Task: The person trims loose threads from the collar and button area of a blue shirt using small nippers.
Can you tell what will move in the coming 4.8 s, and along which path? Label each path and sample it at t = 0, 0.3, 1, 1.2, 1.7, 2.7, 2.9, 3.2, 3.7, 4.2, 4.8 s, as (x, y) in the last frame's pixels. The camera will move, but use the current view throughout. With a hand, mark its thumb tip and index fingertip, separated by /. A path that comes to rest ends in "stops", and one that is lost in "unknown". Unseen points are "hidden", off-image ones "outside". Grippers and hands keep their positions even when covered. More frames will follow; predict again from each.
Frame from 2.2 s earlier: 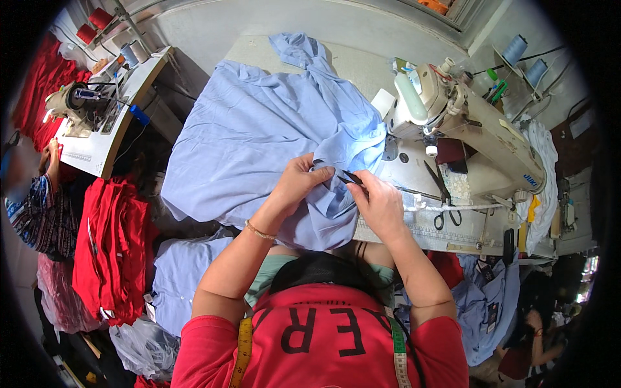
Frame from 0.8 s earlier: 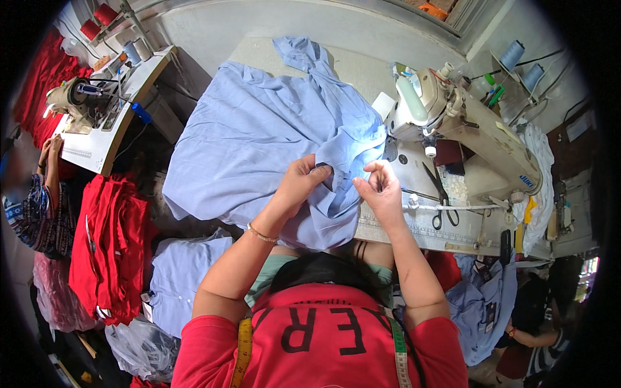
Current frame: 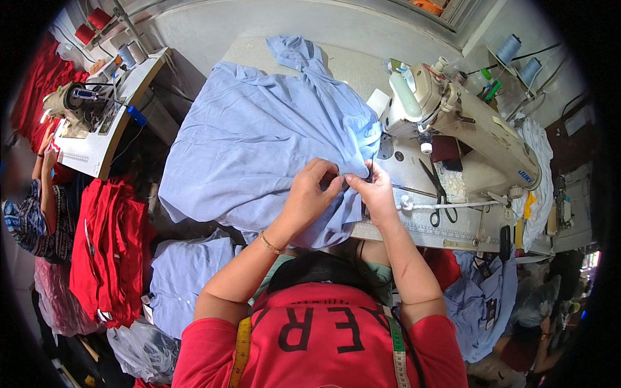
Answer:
small black thread nippers: (370, 175) (367, 174) (369, 165) (355, 162) (366, 171) (345, 182) (344, 181) (342, 180) (341, 179) (341, 180) (382, 174)
left hand: (337, 179)/(334, 173) (332, 179)/(332, 174) (332, 181)/(329, 181) (333, 183)/(331, 187) (335, 179)/(335, 185) (334, 178)/(332, 185) (334, 179)/(331, 184) (333, 180)/(329, 181) (334, 180)/(329, 181) (334, 180)/(330, 182) (334, 177)/(335, 175)
right hand: (346, 177)/(351, 166) (343, 176)/(350, 168) (346, 169)/(344, 158) (338, 172)/(335, 157) (360, 179)/(361, 162) (350, 193)/(352, 181) (348, 191)/(352, 183) (347, 190)/(350, 183) (350, 190)/(349, 183) (344, 187)/(349, 184) (375, 177)/(377, 164)

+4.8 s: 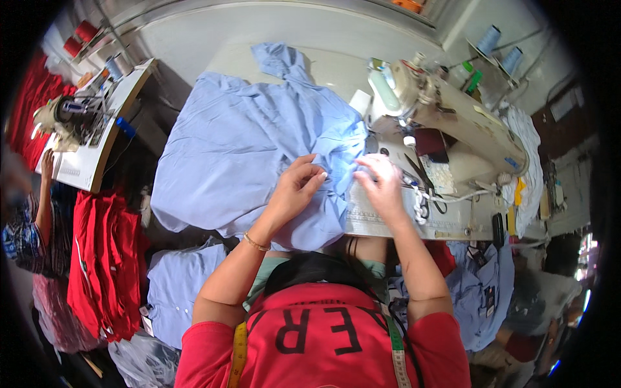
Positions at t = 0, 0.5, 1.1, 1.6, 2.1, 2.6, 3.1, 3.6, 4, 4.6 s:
small black thread nippers: (366, 170) (386, 161) stops
left hand: (319, 176)/(320, 174) (312, 182)/(312, 175) (322, 199)/(308, 180) (325, 201)/(305, 166) (321, 200)/(298, 158) (314, 182)/(311, 175) (301, 176)/(300, 171) (334, 215)/(321, 175) (290, 179)/(295, 171) (283, 169)/(302, 166)
right hand: (360, 173)/(361, 160) (404, 156)/(404, 157) (327, 173)/(332, 147) (321, 171)/(317, 152) (322, 181)/(329, 159) (332, 185)/(336, 148) (329, 184)/(332, 149) (323, 190)/(321, 153) (290, 196)/(281, 178) (321, 173)/(324, 168)

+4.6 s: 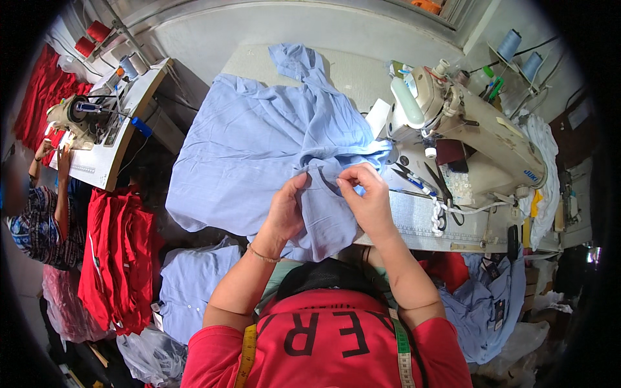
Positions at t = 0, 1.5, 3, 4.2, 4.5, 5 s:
left hand: (303, 176)/(323, 173) (329, 200)/(336, 182) (343, 186)/(351, 176) (350, 180)/(364, 160) (341, 188)/(351, 154) (342, 194)/(349, 165)
right hand: (342, 182)/(344, 177) (327, 215)/(341, 174) (373, 186)/(373, 161) (349, 198)/(367, 148) (347, 189)/(353, 149) (350, 196)/(350, 155)

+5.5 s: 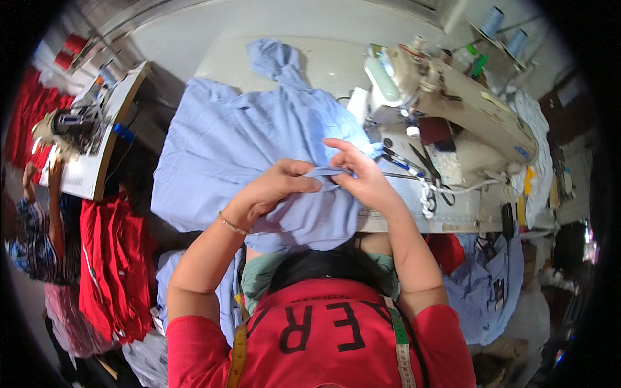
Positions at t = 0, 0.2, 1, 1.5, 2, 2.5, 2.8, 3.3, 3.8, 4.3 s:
small black thread nippers: (394, 155) (394, 155) (406, 161) (364, 183) (361, 182) (361, 183) (359, 184) (354, 181) (368, 176) (362, 181)
left hand: (318, 186)/(322, 184) (301, 172)/(309, 166) (335, 174)/(343, 172) (337, 176)/(346, 173) (339, 178)/(347, 176) (339, 179)/(346, 176) (338, 178)/(346, 175) (335, 173)/(342, 171) (333, 175)/(343, 171) (333, 178)/(343, 172)
right hand: (333, 179)/(322, 145) (312, 173)/(300, 141) (403, 174)/(399, 162) (363, 191)/(365, 179) (365, 192)/(367, 178) (365, 193)/(367, 179) (364, 195)/(367, 180) (355, 191)/(359, 178) (358, 182)/(363, 171) (359, 192)/(364, 178)

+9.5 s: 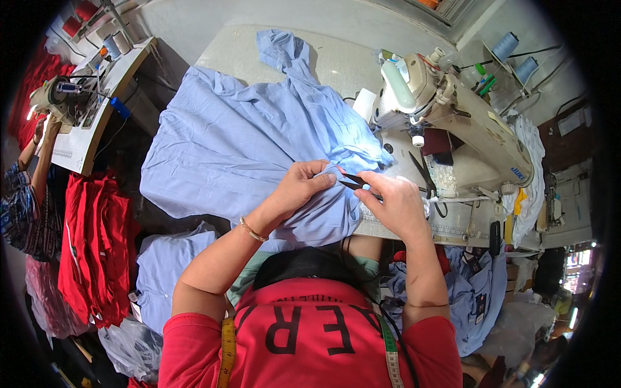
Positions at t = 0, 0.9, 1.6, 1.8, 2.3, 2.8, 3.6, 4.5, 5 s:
small black thread nippers: (361, 184) (353, 184) (361, 187) (362, 186) (356, 186) (349, 192) (358, 187) (371, 182) (356, 192)
left hand: (335, 178)/(344, 176) (331, 176)/(341, 174) (331, 176)/(342, 172) (332, 177)/(342, 173) (334, 183)/(343, 180) (334, 185)/(337, 186) (334, 190)/(321, 194) (327, 183)/(330, 186) (330, 185)/(332, 187)
right hand: (360, 193)/(363, 178) (351, 194)/(358, 180) (350, 193)/(355, 179) (351, 192)/(357, 177) (344, 188)/(349, 180) (342, 185)/(352, 178) (345, 191)/(351, 185) (349, 178)/(353, 174) (341, 197)/(349, 190)

